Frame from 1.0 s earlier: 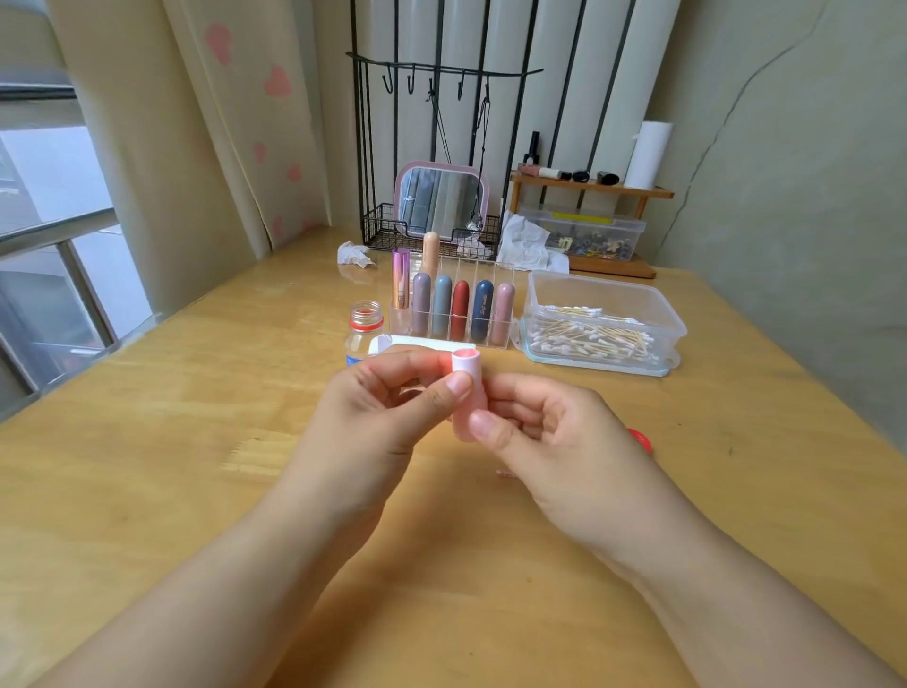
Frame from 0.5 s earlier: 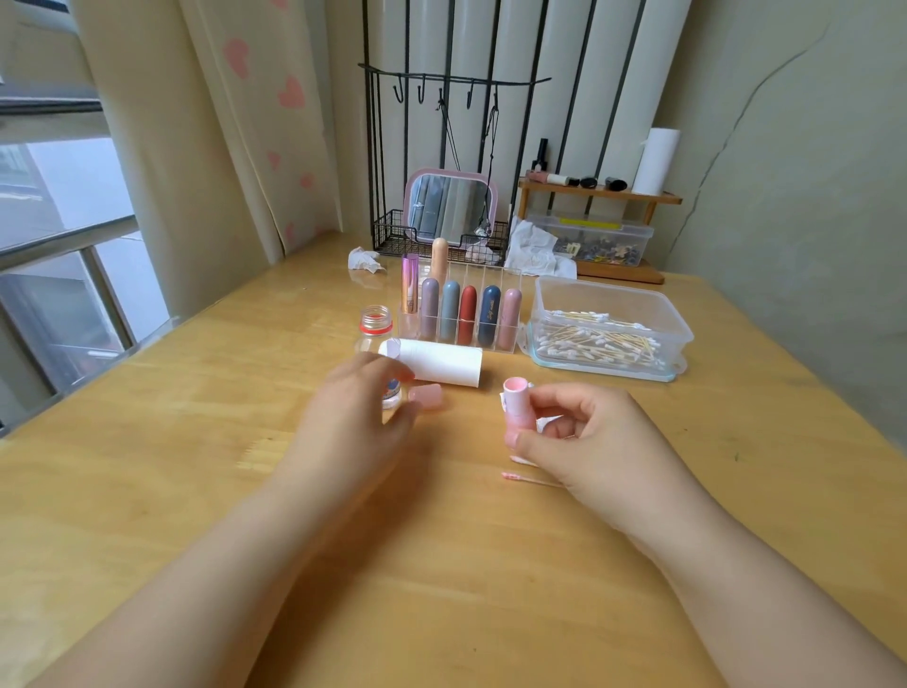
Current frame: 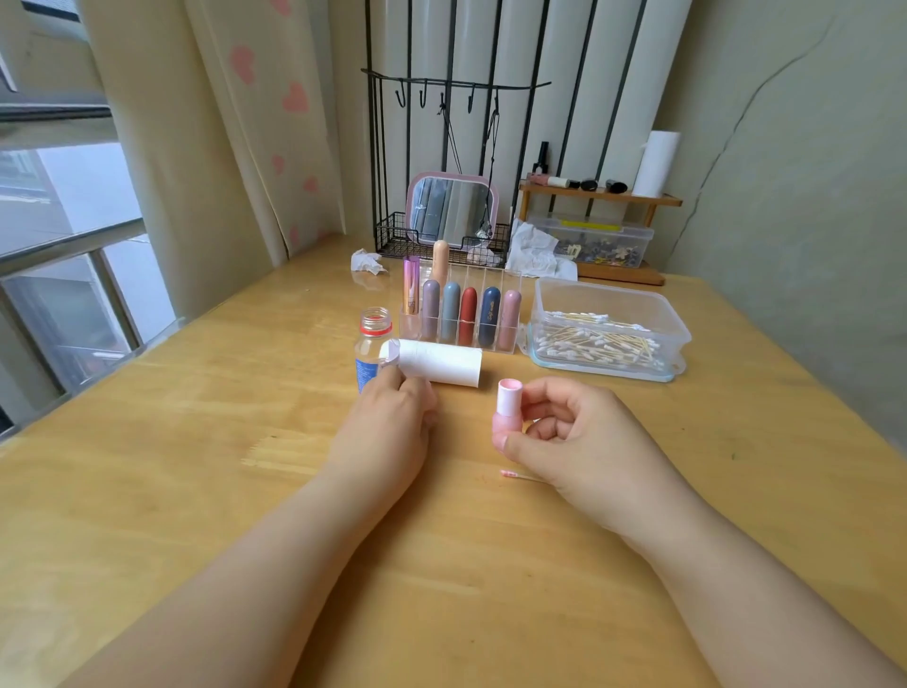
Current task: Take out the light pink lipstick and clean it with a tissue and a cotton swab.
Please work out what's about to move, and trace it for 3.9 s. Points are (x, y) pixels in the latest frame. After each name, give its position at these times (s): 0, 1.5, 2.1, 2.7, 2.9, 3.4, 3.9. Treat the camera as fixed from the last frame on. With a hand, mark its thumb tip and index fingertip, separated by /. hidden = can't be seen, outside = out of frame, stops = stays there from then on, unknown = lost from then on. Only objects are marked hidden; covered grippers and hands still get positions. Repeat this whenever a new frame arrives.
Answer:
light pink lipstick tube: (507, 416) (525, 399) (491, 430) (467, 272) (451, 206) (424, 254) (423, 265)
translucent pink lipstick cap: (431, 400) (465, 386) (469, 407) (476, 247) (457, 185) (425, 239) hidden
left hand: (420, 407)/(422, 392) (473, 410)/(478, 369) (487, 432)/(476, 403) (349, 237)/(344, 243) (346, 248)/(343, 250) (367, 275)/(366, 274) (359, 276)/(360, 276)
right hand: (487, 427)/(495, 418) (510, 420)/(509, 393) (475, 453)/(467, 367) (461, 287)/(456, 245) (449, 217)/(439, 183) (432, 250)/(416, 241) (422, 259)/(410, 246)

